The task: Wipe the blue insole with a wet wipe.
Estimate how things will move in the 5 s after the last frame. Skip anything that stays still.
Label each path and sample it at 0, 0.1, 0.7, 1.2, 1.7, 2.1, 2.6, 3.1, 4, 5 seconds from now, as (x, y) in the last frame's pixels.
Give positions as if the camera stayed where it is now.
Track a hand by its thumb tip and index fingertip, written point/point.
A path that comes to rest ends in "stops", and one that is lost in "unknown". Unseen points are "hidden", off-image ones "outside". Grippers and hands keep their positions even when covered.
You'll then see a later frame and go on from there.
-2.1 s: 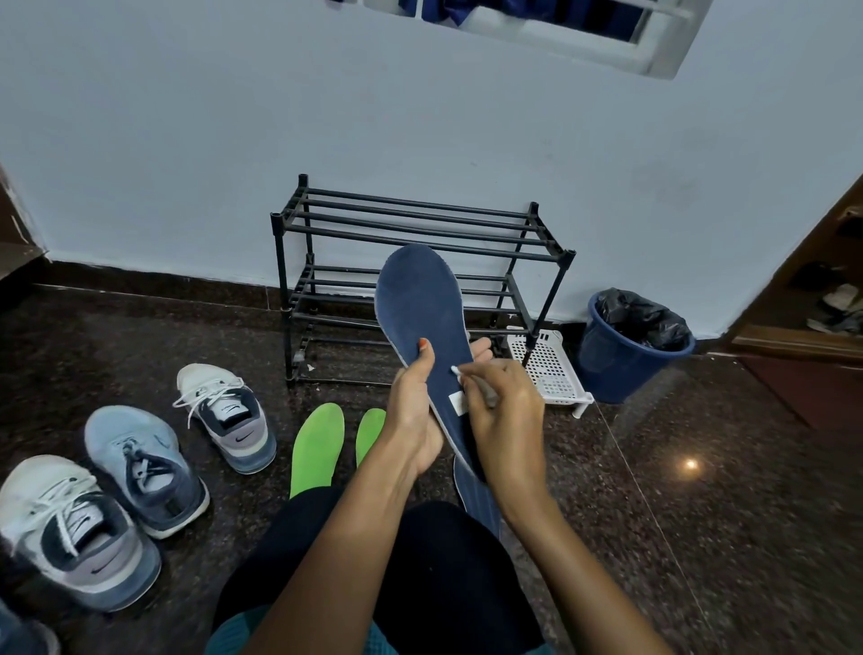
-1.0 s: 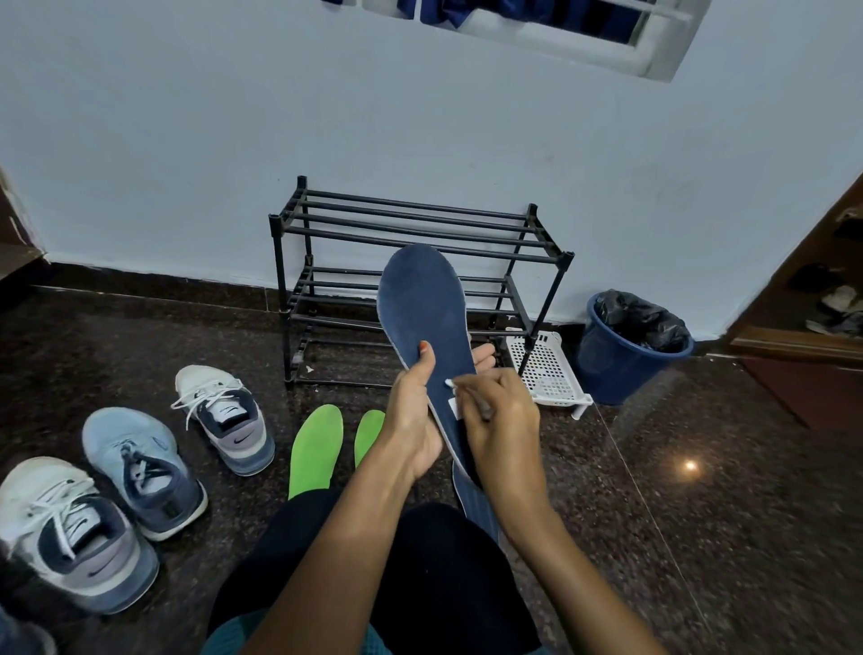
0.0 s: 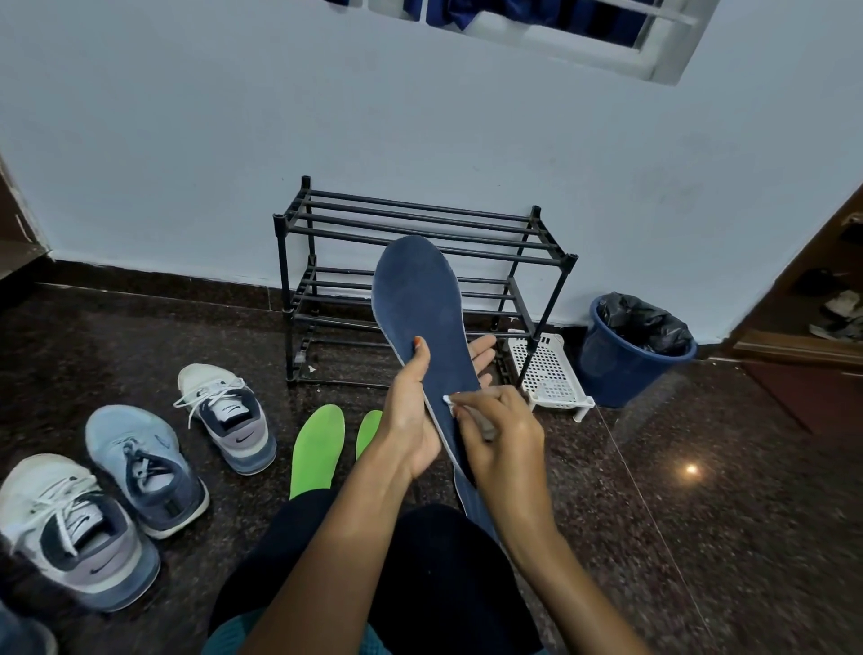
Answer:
white wet wipe: (450, 401) (462, 390) (437, 382) (423, 383) (425, 389) (423, 399) (419, 403) (407, 438) (422, 415) (424, 408)
left hand: (425, 339)/(489, 349) (431, 340)/(496, 354) (418, 324)/(492, 353) (412, 328)/(488, 358) (409, 329)/(481, 358) (407, 326)/(480, 353) (409, 327)/(481, 349) (404, 321)/(470, 332) (396, 327)/(471, 339) (405, 329)/(478, 348)
right hand: (461, 406)/(449, 395) (470, 396)/(460, 384) (447, 390)/(434, 377) (434, 385)/(419, 376) (434, 389)/(419, 382) (432, 402)/(417, 391) (428, 405)/(413, 394) (420, 444)/(400, 427) (433, 420)/(418, 410) (437, 412)/(422, 400)

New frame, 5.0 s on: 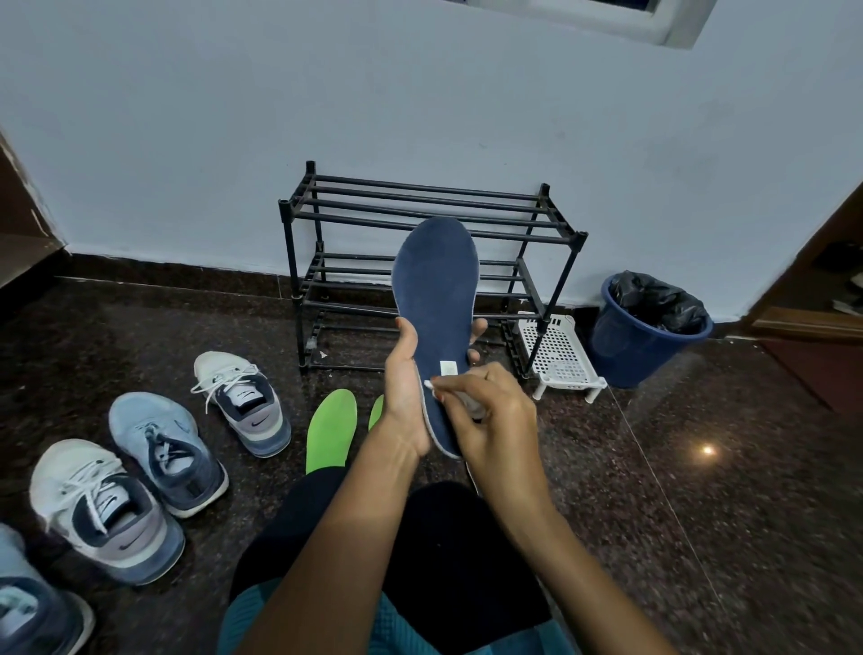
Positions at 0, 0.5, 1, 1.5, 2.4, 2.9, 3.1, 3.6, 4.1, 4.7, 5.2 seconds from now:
plain navy blue insole: (441, 334) (441, 340) (444, 340) (439, 337) (456, 332) (456, 329) (452, 325) (453, 327) (442, 323) (442, 318) (435, 316)
white wet wipe: (430, 386) (449, 387) (447, 390) (437, 407) (476, 343) (483, 344) (477, 343) (478, 341) (471, 368) (458, 377) (450, 395)
left hand: (410, 308)/(484, 326) (408, 311)/(480, 318) (408, 311)/(488, 315) (403, 308)/(471, 304) (471, 334)/(508, 333) (476, 340)/(495, 333) (470, 339)/(490, 329) (472, 338)/(489, 332) (456, 328)/(482, 321) (445, 322)/(479, 314) (444, 321)/(477, 312)
right hand: (443, 389)/(428, 378) (461, 394)/(446, 382) (460, 392)/(447, 382) (446, 412)/(434, 397) (483, 351)/(474, 339) (492, 350)/(483, 341) (485, 347)/(478, 338) (487, 341)/(480, 335) (479, 370)/(470, 364) (467, 383)/(460, 373) (461, 403)/(452, 390)

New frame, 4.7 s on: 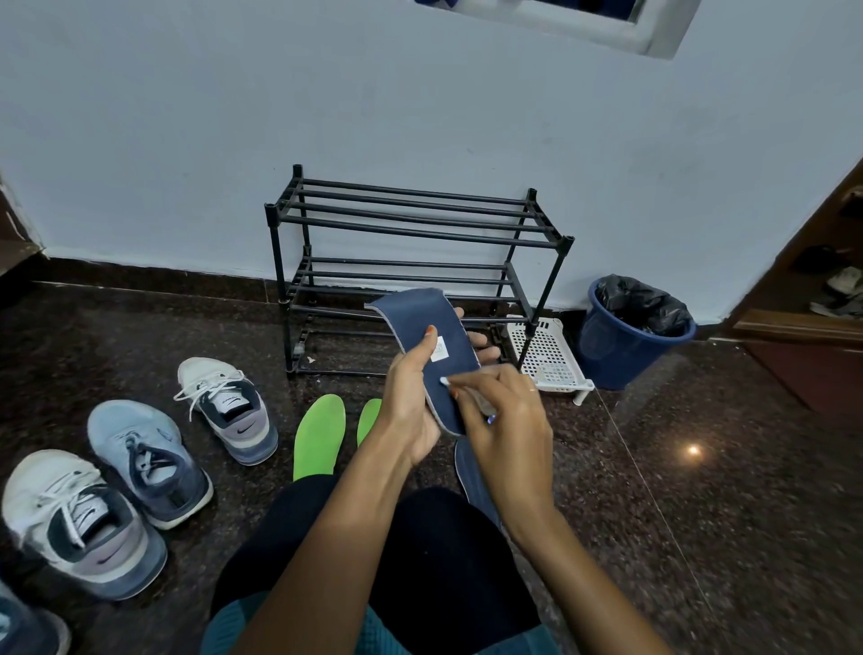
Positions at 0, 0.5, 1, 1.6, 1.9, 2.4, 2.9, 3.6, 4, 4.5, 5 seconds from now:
plain navy blue insole: (430, 323) (423, 321) (413, 317) (425, 320) (421, 321) (420, 319) (425, 322) (420, 318) (427, 320) (417, 319) (411, 318)
white wet wipe: (446, 382) (438, 400) (431, 411) (428, 399) (418, 423) (429, 420) (448, 374) (442, 383) (448, 371) (440, 399) (446, 402)
left hand: (433, 326)/(467, 318) (431, 325)/(465, 316) (419, 320)/(456, 320) (426, 312)/(461, 316) (418, 311)/(458, 312) (419, 311)/(456, 309) (418, 314)/(459, 310) (418, 313)/(457, 308) (427, 314)/(466, 308) (414, 312)/(453, 310) (411, 312)/(450, 308)
right hand: (455, 387)/(448, 377) (449, 407)/(440, 394) (444, 424)/(428, 408) (439, 403)/(424, 393) (428, 429)/(413, 416) (438, 427)/(426, 414) (459, 382)/(450, 369) (453, 389)/(443, 378) (460, 374)/(450, 364) (449, 401)/(440, 394) (458, 409)/(446, 396)

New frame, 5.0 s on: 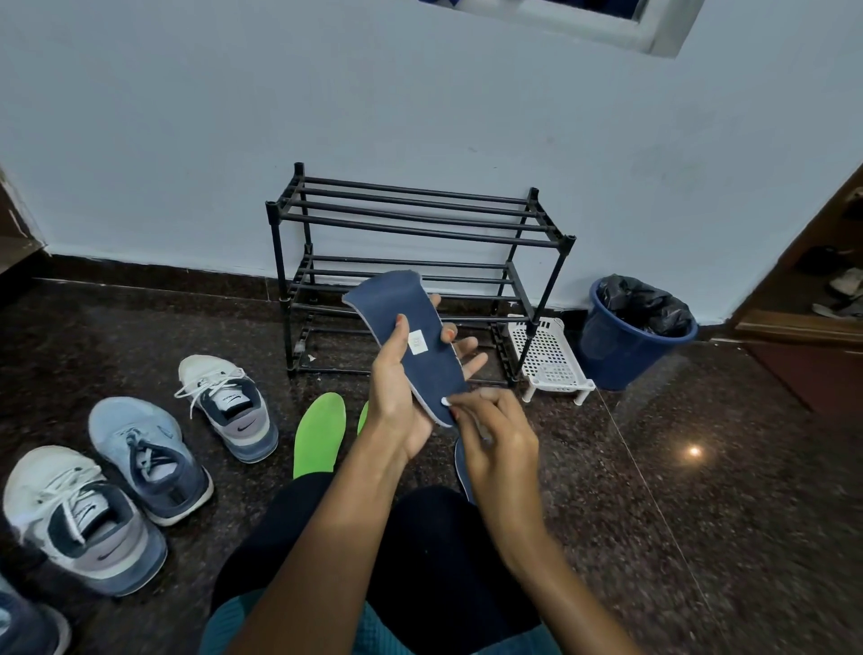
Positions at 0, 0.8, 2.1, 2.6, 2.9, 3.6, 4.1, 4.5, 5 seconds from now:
plain navy blue insole: (411, 316) (414, 315) (427, 324) (421, 320) (426, 321) (434, 328) (439, 328) (444, 329) (446, 327)
white wet wipe: (446, 401) (423, 413) (420, 426) (435, 422) (452, 402) (439, 372) (457, 340) (454, 356) (450, 382)
left hand: (411, 310)/(450, 307) (397, 300)/(459, 316) (395, 306)/(469, 326) (388, 307)/(456, 316) (388, 306)/(462, 330) (403, 314)/(489, 331) (412, 319)/(481, 334) (413, 318)/(488, 335) (416, 316)/(487, 324)
right hand: (458, 408)/(447, 395) (431, 417)/(417, 408) (429, 427)/(417, 422) (441, 427)/(428, 415) (460, 406)/(446, 399) (451, 376)/(442, 368) (462, 348)/(456, 339) (457, 360)/(449, 353) (455, 386)/(445, 377)

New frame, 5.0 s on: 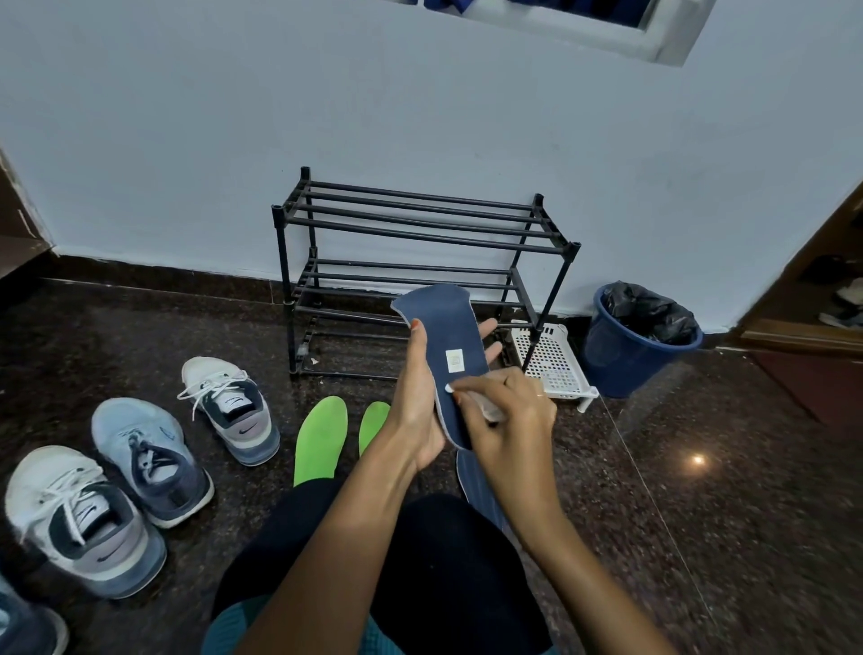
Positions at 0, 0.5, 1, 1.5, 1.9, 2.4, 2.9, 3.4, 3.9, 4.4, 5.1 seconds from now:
plain navy blue insole: (449, 334) (467, 329) (455, 407) (428, 478) stops
striped navy blue insole: (476, 486) (476, 486) (476, 486) (476, 486) (476, 486) (476, 486) (484, 491) (483, 473) (509, 384) (532, 427) (450, 491)
white wet wipe: (453, 389) (508, 387) (476, 464) (443, 526) (443, 531) (458, 524) (497, 507) (497, 483) (524, 373) (542, 402) (464, 376)
left hand: (420, 322)/(491, 330) (448, 326)/(463, 309) (437, 405)/(442, 374) (412, 481)/(409, 460) (416, 482)/(408, 452) (426, 470)/(423, 458) (474, 498)/(472, 490) (470, 480)/(464, 468) (484, 362)/(475, 354) (433, 276)/(499, 303) (381, 327)/(475, 354)
right hand: (458, 392)/(448, 384) (486, 381)/(484, 372) (460, 462)/(461, 453) (431, 522)/(428, 517) (432, 531)/(432, 526) (446, 520)/(447, 517) (492, 499)/(492, 501) (491, 474)/(491, 473) (517, 366)/(517, 365) (532, 396)/(520, 392) (448, 375)/(468, 343)

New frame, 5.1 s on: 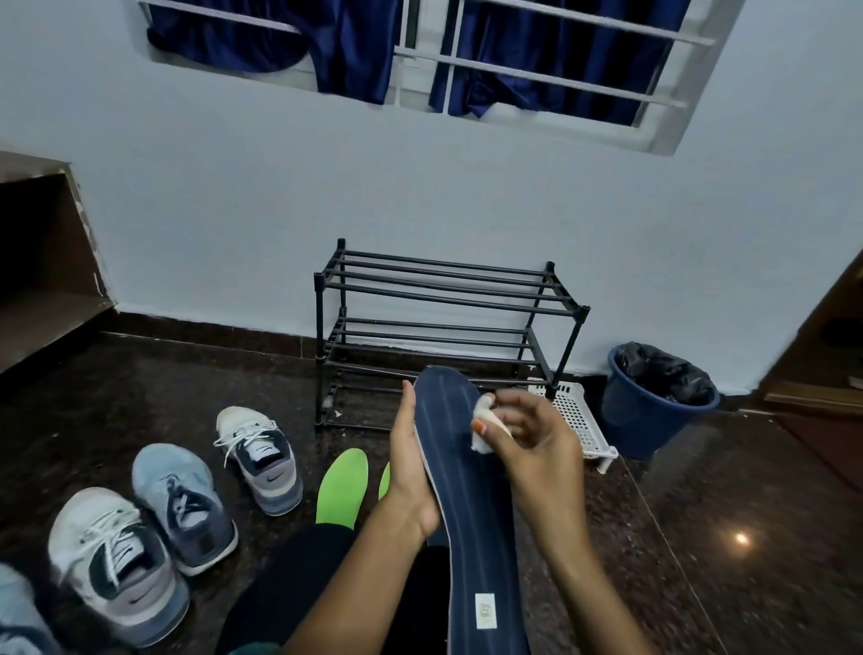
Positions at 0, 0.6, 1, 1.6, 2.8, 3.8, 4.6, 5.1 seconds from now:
striped navy blue insole: (476, 520) (471, 516) (474, 522) (467, 518) (467, 516) (458, 524) stops
white wet wipe: (485, 423) (448, 402) (439, 407) (443, 385) (431, 378) (408, 419) (414, 422) (421, 394)
left hand: (413, 380)/(495, 405) (421, 387)/(469, 399) (416, 381)/(474, 391) (437, 379)/(469, 380) (435, 381)/(475, 392) (409, 382)/(453, 357) (414, 372)/(458, 357) (411, 375)/(471, 372)
right hand: (472, 422)/(490, 394) (454, 400)/(443, 384) (439, 407)/(435, 399) (448, 388)/(437, 382) (443, 379)/(430, 373) (419, 421)/(403, 415) (423, 423)/(409, 418) (431, 393)/(419, 389)

